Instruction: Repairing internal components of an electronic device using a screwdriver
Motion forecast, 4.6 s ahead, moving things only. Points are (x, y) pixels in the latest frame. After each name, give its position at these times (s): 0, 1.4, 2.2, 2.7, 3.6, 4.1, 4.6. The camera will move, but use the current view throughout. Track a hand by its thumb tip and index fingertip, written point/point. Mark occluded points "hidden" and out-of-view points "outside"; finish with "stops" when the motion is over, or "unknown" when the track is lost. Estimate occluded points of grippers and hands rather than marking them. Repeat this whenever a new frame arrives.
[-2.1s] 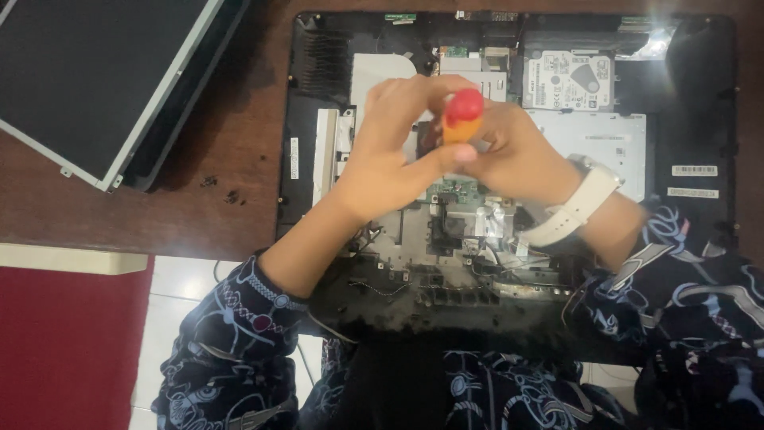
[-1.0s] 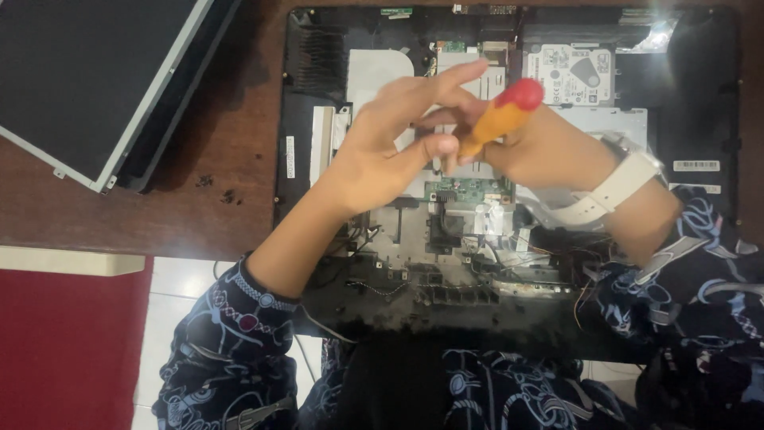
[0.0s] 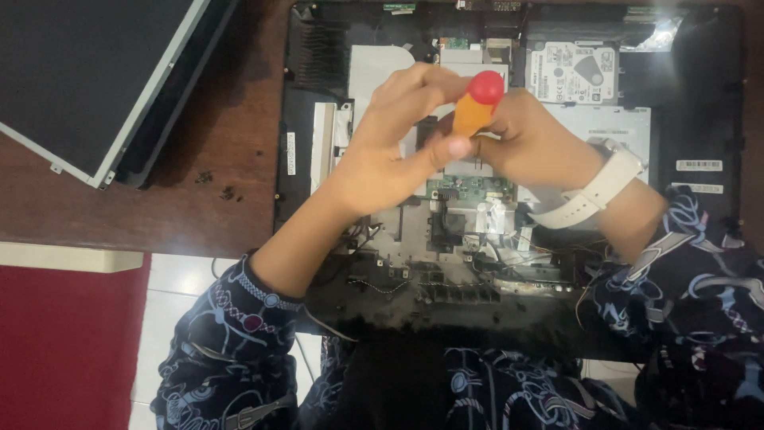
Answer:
orange screwdriver with red cap: (472, 118) (466, 135) (462, 138) (467, 128) (448, 124) (475, 122) (463, 141)
left hand: (470, 147)/(477, 123) (482, 165)/(449, 132) (483, 170)/(437, 139) (470, 161)/(449, 142) (474, 160)/(437, 131) (472, 149)/(468, 123) (482, 172)/(448, 138)
right hand: (460, 142)/(441, 151) (446, 166)/(458, 163) (446, 161)/(453, 156) (453, 164)/(449, 159) (441, 156)/(443, 145) (460, 146)/(450, 158) (443, 166)/(458, 167)

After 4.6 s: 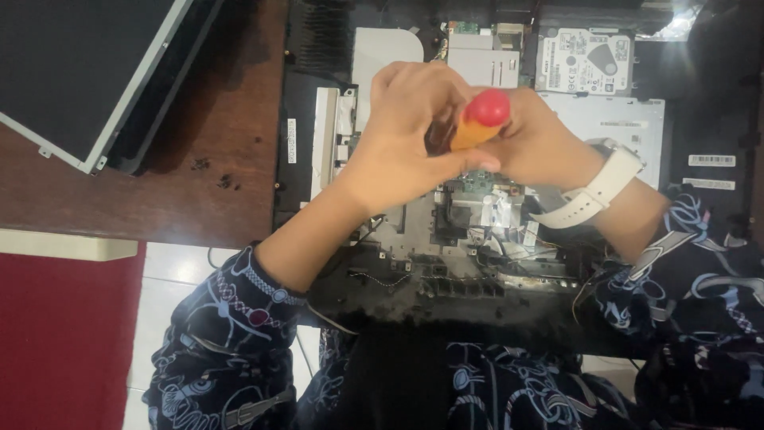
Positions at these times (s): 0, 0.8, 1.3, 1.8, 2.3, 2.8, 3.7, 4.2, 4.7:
orange screwdriver with red cap: (474, 130) (471, 128) (472, 113) (478, 115) (479, 103) (490, 91) (530, 53) (515, 51) (485, 38)
left hand: (495, 163)/(458, 127) (496, 169)/(462, 136) (488, 154)/(447, 122) (487, 141)/(479, 121) (479, 135)/(470, 117) (471, 135)/(455, 88) (442, 137)/(422, 142) (444, 136)/(422, 135) (464, 54)/(447, 58)
right hand: (451, 157)/(466, 157) (454, 147)/(464, 151) (458, 158)/(452, 148) (460, 144)/(465, 154) (458, 140)/(464, 155) (468, 114)/(465, 119) (474, 84)/(503, 59) (462, 79)/(462, 81) (467, 62)/(461, 78)

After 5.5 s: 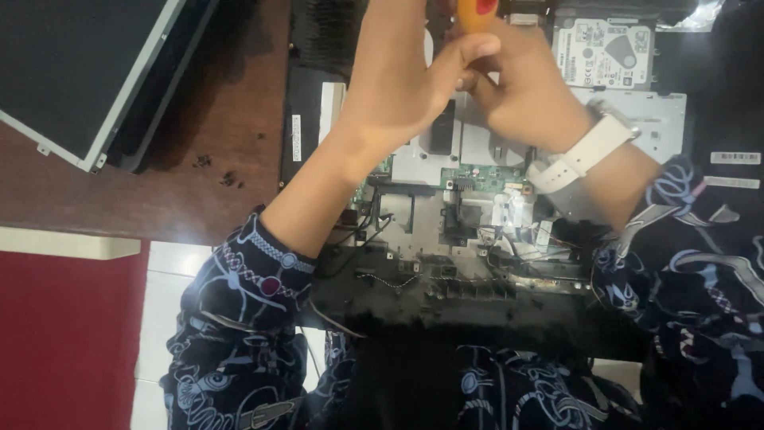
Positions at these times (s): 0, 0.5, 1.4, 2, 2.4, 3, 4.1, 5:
orange screwdriver with red cap: (474, 24) (483, 29) (478, 40) (484, 30) (473, 38) (478, 45) (485, 50) (467, 41)
left hand: (488, 27)/outside (477, 35)/(484, 16) (502, 74)/(491, 30) (471, 55)/(492, 12) (476, 68)/(460, 56) (491, 94)/(447, 65) (493, 85)/(463, 57) (474, 61)/(454, 72)
right hand: (474, 74)/(461, 58) (457, 72)/(454, 80) (464, 75)/(449, 84) (457, 64)/(446, 81) (460, 71)/(446, 93) (460, 79)/(445, 94) (451, 81)/(449, 86) (446, 92)/(452, 87)

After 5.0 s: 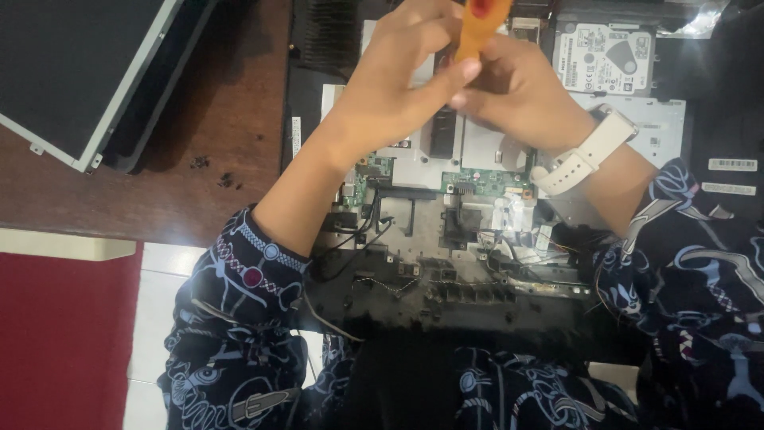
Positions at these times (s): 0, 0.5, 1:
orange screwdriver with red cap: (473, 38) (491, 31) (480, 59)
left hand: (481, 60)/(459, 71) (479, 64)/(496, 36) (503, 90)/(465, 60)
right hand: (449, 91)/(455, 86) (455, 72)/(450, 89) (450, 89)/(458, 92)

